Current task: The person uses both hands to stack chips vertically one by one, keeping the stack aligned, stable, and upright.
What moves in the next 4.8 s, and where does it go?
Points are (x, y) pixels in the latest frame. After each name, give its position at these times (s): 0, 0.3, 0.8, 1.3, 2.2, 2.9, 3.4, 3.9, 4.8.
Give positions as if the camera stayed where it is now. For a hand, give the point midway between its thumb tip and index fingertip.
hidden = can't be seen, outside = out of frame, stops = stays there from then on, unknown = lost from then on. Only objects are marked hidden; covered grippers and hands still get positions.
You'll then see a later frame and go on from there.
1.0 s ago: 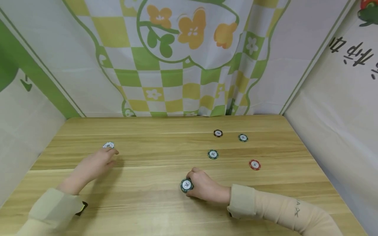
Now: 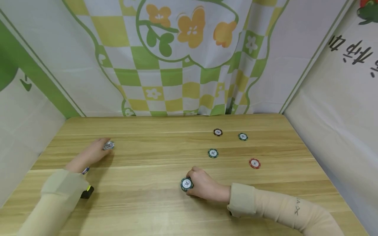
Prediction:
light blue poker chip: (109, 145) (109, 145) (111, 146) (112, 147) (126, 148) (143, 156) (154, 163) (162, 168) (173, 176)
left hand: (109, 143) (109, 143) (109, 145) (110, 145) (122, 146) (140, 157) (150, 163) (157, 166) (169, 174)

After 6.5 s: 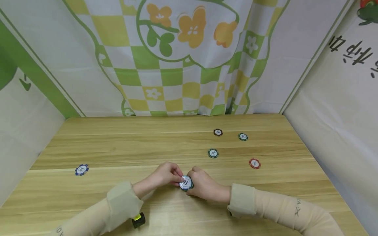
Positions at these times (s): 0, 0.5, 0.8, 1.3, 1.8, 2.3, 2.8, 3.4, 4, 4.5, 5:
left hand: (178, 178) (179, 178) (179, 178) (180, 179) (180, 178) (180, 179) (168, 178) (147, 174) (124, 161) (106, 158) (91, 157)

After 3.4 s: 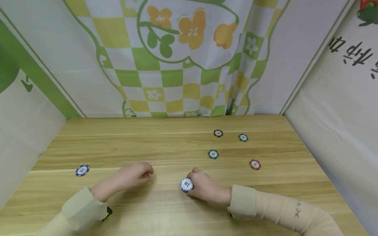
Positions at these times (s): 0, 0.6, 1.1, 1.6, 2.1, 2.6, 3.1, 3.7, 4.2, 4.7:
dark blue poker chip: (82, 170) (82, 170) (82, 170) (82, 170) (84, 168) (84, 168) (85, 169) (88, 169) (99, 169) (114, 169)
left hand: (147, 175) (125, 162) (106, 159) (91, 158) (85, 163) (84, 167) (85, 167) (87, 165) (99, 166) (112, 166)

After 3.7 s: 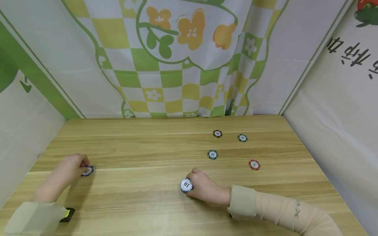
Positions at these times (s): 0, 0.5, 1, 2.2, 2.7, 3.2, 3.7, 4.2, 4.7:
dark blue poker chip: (87, 170) (98, 170) (113, 170) (146, 179) (158, 182) (170, 181) (179, 181) (184, 183) (185, 185)
left hand: (87, 166) (98, 166) (112, 167) (144, 175) (155, 177) (165, 175) (173, 175) (176, 177) (178, 184)

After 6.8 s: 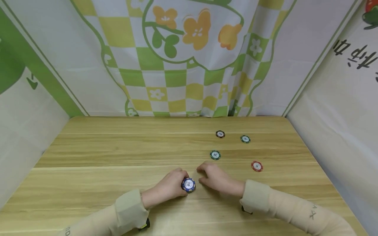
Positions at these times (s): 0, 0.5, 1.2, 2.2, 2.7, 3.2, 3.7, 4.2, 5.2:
green poker chip: (215, 155) (215, 155) hidden (214, 163) (217, 170) (212, 174) (205, 177) (199, 180) (192, 183)
right hand: (193, 173) (197, 164) (207, 155) (207, 164) (209, 164) (207, 167) (201, 171) (197, 174) (191, 177)

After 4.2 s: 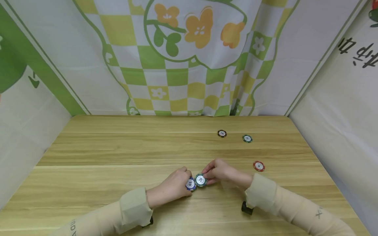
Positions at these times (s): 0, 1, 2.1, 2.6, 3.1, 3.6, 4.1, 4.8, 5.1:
green poker chip: (200, 180) (194, 182) stops
right hand: (198, 174) (192, 177) (189, 178) (196, 175) (211, 167) (231, 163) (243, 162) (249, 165) (247, 167)

